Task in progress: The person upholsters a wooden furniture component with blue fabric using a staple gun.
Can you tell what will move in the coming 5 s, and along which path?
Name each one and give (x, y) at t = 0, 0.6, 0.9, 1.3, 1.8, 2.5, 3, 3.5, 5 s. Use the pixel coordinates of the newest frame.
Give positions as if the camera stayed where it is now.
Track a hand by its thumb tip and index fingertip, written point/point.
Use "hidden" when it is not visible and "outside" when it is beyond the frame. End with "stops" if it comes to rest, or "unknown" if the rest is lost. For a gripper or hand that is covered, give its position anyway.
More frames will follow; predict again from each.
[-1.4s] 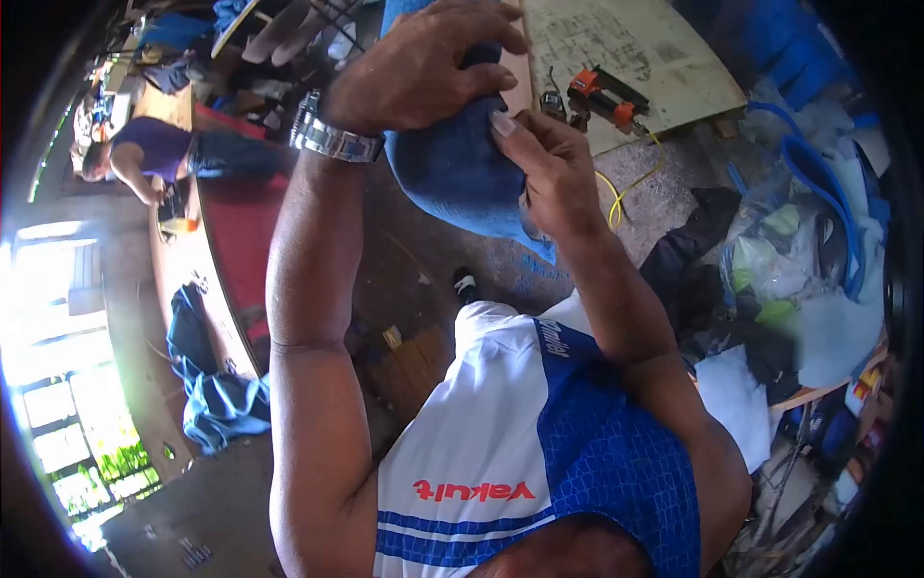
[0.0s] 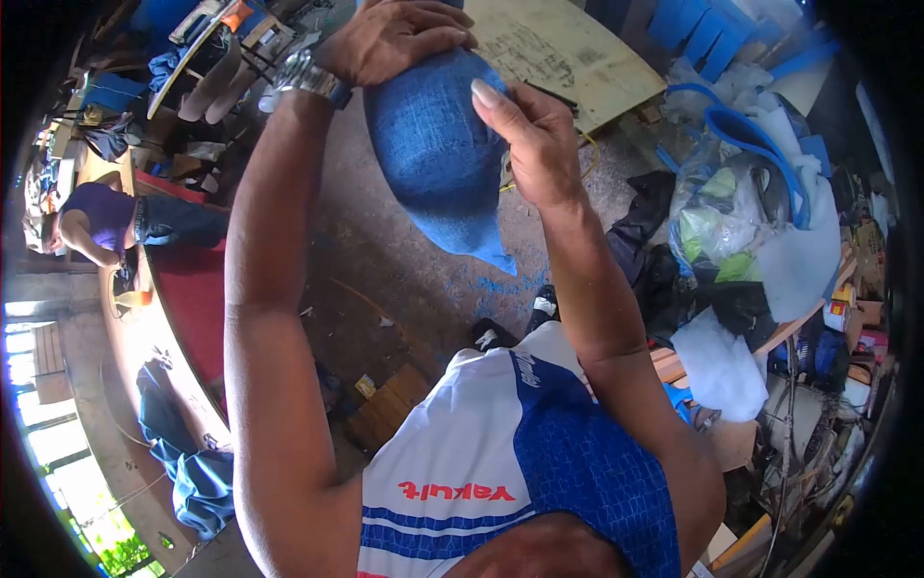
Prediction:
wooden panel covered in blue fabric: (433, 116) (417, 109) (420, 124) (457, 116) (476, 105) (415, 142) (425, 130) (438, 71) (448, 49)
orange and black staple gun: (549, 107) (549, 107) (549, 107) (549, 107) (549, 107) (549, 107) (549, 107) (549, 107) (529, 103)
left hand: (461, 35)/(468, 41) (464, 25)/(453, 24) (360, 55)/(387, 42) (444, 128)/(451, 105) (471, 80)/(459, 67) (399, 218)/(368, 191) (395, 199)/(344, 168) (468, 139)/(365, 139) (469, 142)/(368, 126)
right hand: (484, 98)/(465, 97) (482, 89)/(474, 117) (459, 93)/(453, 97) (498, 106)/(458, 112) (473, 134)/(458, 143) (462, 128)/(439, 133) (464, 138)/(446, 148) (473, 142)/(457, 148) (529, 116)/(533, 108)

